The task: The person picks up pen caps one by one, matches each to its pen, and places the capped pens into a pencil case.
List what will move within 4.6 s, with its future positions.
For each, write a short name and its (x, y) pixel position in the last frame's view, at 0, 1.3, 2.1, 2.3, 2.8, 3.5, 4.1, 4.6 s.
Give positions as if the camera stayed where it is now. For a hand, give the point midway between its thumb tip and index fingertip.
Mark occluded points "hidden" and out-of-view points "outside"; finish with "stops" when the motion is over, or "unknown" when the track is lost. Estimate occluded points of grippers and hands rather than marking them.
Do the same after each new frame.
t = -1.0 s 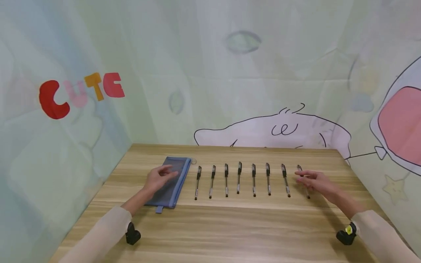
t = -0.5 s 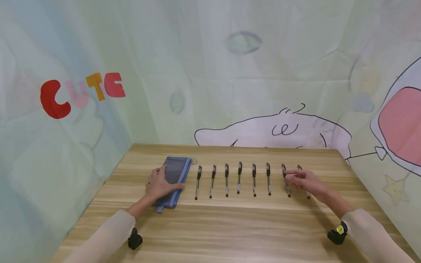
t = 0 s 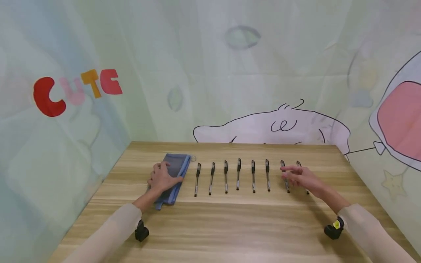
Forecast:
right hand: (273, 171) (193, 165) (176, 174) (176, 174) (176, 174) (178, 173) (190, 170) (192, 173)

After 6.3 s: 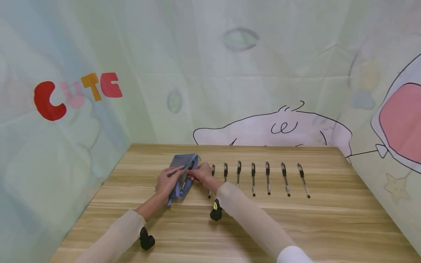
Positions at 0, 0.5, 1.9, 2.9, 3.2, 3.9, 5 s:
black capped pen: (212, 174) (212, 174) (214, 182) (213, 182) (213, 181) (216, 179) (190, 176)
right hand: (181, 172) (186, 171) (205, 169) (205, 172) (204, 174) (205, 174) (185, 169)

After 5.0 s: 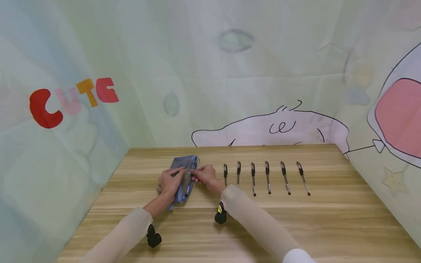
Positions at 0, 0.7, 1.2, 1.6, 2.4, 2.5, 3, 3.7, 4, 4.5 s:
black capped pen: (226, 179) (226, 179) (226, 179) (230, 183) (228, 183) (229, 183) (213, 179) (191, 178) (190, 179) hidden
right hand: (184, 172) (188, 172) (212, 168) (220, 169) (216, 174) (217, 174) (204, 169) (184, 169) (182, 172) (189, 170)

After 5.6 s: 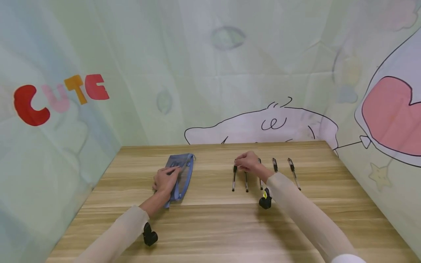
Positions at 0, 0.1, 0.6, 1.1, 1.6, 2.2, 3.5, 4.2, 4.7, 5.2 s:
black capped pen: (234, 177) (234, 175) (233, 174) (223, 171) (192, 173) (185, 175) hidden hidden hidden hidden
black capped pen: (247, 178) (247, 178) (247, 178) (247, 178) (247, 178) (247, 178) (249, 176) (246, 174) (245, 175) (229, 170)
right hand: (227, 161) (229, 162) (226, 169) (215, 164) (186, 165) (181, 170) (238, 167) (237, 170) (232, 172) (217, 167)

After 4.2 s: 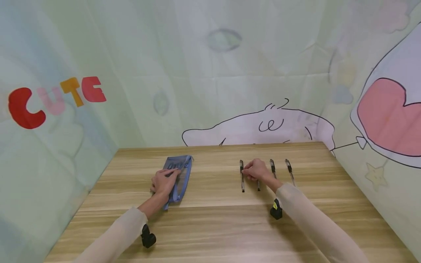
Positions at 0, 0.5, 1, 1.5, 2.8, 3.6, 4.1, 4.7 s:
black capped pen: (242, 176) (241, 177) (224, 173) (200, 172) hidden hidden hidden hidden
black capped pen: (259, 184) (259, 184) (259, 184) (259, 184) (259, 184) (259, 184) (255, 172) (255, 171)
right hand: (234, 171) (230, 173) (215, 168) (192, 168) (187, 172) (247, 162) (251, 164) (247, 166)

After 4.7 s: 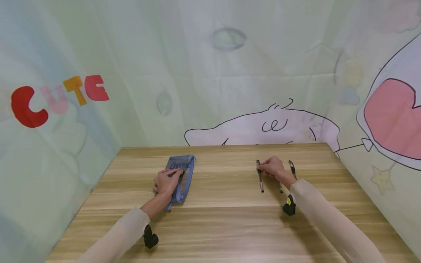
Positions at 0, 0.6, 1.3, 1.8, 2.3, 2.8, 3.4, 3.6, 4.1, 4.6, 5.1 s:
black capped pen: (261, 176) (239, 174) (201, 171) (188, 178) (182, 180) hidden hidden hidden hidden hidden hidden
black capped pen: (281, 187) (281, 187) (281, 187) (281, 187) (281, 187) (281, 187) (281, 187) (281, 187) (280, 176) (280, 176) (275, 177)
right hand: (250, 167) (229, 164) (197, 162) (185, 169) (178, 172) (191, 169) (244, 166) (263, 163) (269, 168) (265, 169) (264, 168)

